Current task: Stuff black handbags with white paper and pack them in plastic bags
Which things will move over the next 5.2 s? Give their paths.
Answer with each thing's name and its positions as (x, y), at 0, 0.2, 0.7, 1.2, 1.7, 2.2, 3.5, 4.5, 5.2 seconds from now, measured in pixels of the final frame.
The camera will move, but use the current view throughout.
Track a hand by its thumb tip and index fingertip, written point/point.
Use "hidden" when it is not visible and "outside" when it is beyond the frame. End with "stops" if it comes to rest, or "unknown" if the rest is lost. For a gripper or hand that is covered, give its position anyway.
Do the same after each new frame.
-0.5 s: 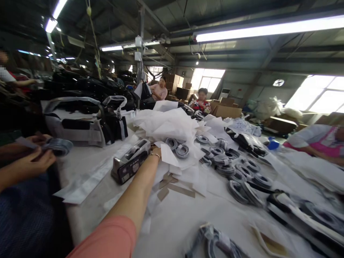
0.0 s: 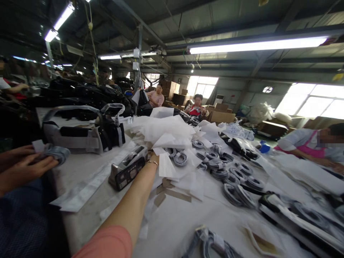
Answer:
brown hang tag with string: hidden hidden (154, 192) (157, 190) (166, 203) (159, 205) (182, 257) (195, 249) (179, 253)
brown hang tag with string: hidden hidden (137, 230) (135, 242) (135, 247) (137, 246) (148, 253) outside (146, 256)

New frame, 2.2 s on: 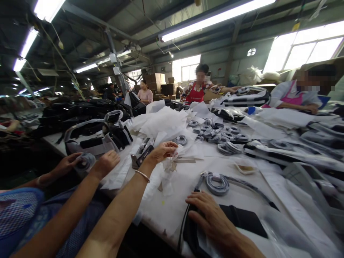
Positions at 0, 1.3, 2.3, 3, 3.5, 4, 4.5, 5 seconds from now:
brown hang tag with string: (170, 163) (190, 182) (197, 178) (188, 181) (194, 181) (195, 184) (198, 180) (211, 172)
brown hang tag with string: (163, 185) (172, 190) (173, 192) (171, 192) hidden hidden hidden hidden
left hand: (178, 151)/(177, 148) (179, 158)/(181, 154) (187, 162)/(185, 167) (181, 166)/(180, 167) (204, 196)/(202, 183) (192, 193)/(192, 191) (194, 194)/(199, 193) (208, 177)/(213, 181)
right hand: (189, 212)/(185, 202) (195, 168)/(195, 174) (198, 168)/(200, 164) (193, 176)/(193, 181) (196, 176)/(196, 182) (198, 177)/(199, 182) (205, 173)/(200, 178) (222, 161)/(220, 160)

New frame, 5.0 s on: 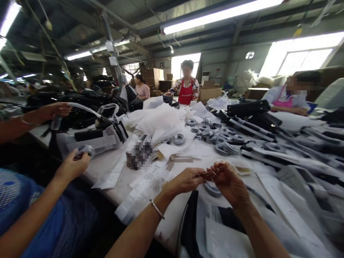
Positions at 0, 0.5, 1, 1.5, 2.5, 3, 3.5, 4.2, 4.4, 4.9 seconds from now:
black handbag with wrapped handle and coiled strap: (223, 229) (226, 224) (220, 213) (215, 204) (222, 226) stops
brown hang tag with string: (212, 174) (222, 205) (208, 201) hidden hidden hidden hidden hidden hidden (204, 189)
left hand: (209, 180)/(214, 183) (196, 180)/(198, 182) (201, 187)/(205, 185) (192, 185)/(194, 185) (192, 174)/(189, 178) (181, 174)/(179, 168) (198, 178)/(201, 179) (194, 177)/(190, 179) (193, 173)/(191, 175) (153, 173)/(151, 172)
right hand: (224, 163)/(222, 162) (204, 183)/(203, 184) (200, 191)/(195, 191) unknown

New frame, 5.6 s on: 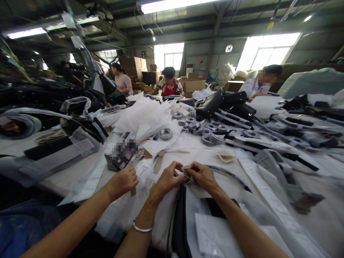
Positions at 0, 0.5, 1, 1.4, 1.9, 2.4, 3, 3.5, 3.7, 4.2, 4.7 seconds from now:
brown hang tag with string: (187, 177) (181, 175) (179, 173) (180, 172) (181, 176) (182, 176) (183, 176) (177, 174) stops
brown hang tag with string: (153, 190) (160, 196) stops
left hand: (140, 182)/(132, 187) (182, 176)/(178, 179) (177, 178)/(178, 178) (178, 176)/(178, 177) (182, 168)/(182, 177) (184, 168)/(182, 178) (183, 179)/(181, 180) (177, 171)/(175, 171) (177, 170)/(174, 172) (175, 168)/(173, 170) (174, 175)/(173, 176)
right hand: (188, 170)/(190, 173) (184, 177)/(182, 174) (186, 172)/(182, 168) (187, 176)/(181, 171) (194, 176)/(186, 174) (195, 177)/(186, 177) (186, 177)/(184, 178) (184, 174)/(182, 170) (180, 179)/(180, 175) (183, 181)/(180, 175) (184, 177)/(181, 177)

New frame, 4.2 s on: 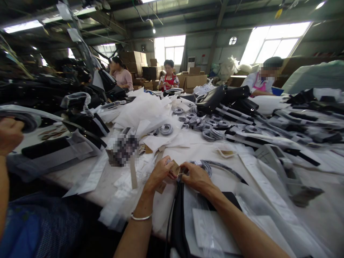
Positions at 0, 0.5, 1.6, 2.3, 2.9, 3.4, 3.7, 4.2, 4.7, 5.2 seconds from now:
brown hang tag with string: (175, 168) (176, 169) (175, 171) (183, 173) (180, 174) (184, 173) (190, 172) (187, 172) (194, 180) (190, 178)
left hand: (175, 163)/(173, 164) (174, 169)/(172, 170) (172, 167)/(171, 160) (181, 174)/(180, 176) (174, 172)/(174, 170) (176, 167)/(174, 162) (174, 168)/(174, 165) (177, 171)/(179, 169) (173, 167)/(173, 163) (173, 166)/(173, 162)
right hand: (182, 175)/(179, 170) (184, 171)/(181, 171) (180, 173)/(181, 172) (185, 171)/(186, 167) (180, 176)/(182, 172) (183, 173)/(182, 173) (191, 167)/(189, 168) (181, 177)/(178, 164) (195, 166)/(195, 168) (190, 182)/(187, 178)

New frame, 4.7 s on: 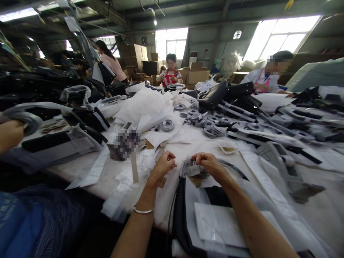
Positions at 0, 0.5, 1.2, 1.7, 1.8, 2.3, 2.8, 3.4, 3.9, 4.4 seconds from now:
brown hang tag with string: (195, 176) (191, 173) (192, 171) (183, 166) (182, 164) (180, 166) (186, 166) (181, 164) (176, 160) (181, 169)
left hand: (175, 162)/(174, 158) (175, 161)/(174, 158) (182, 169)/(181, 167) (178, 157)/(175, 157) (178, 157)/(174, 155) (181, 156)/(179, 153) (183, 162)/(188, 159) (180, 162)/(175, 165) (175, 152)/(172, 155) (179, 157)/(180, 166)
right hand: (197, 162)/(196, 164) (191, 178)/(188, 173) (196, 172)/(196, 171) (183, 164)/(180, 162) (181, 164)/(179, 160) (180, 169)/(180, 169) (184, 163)/(184, 164) (184, 161)/(182, 163) (181, 168)/(177, 166) (185, 164)/(181, 159)

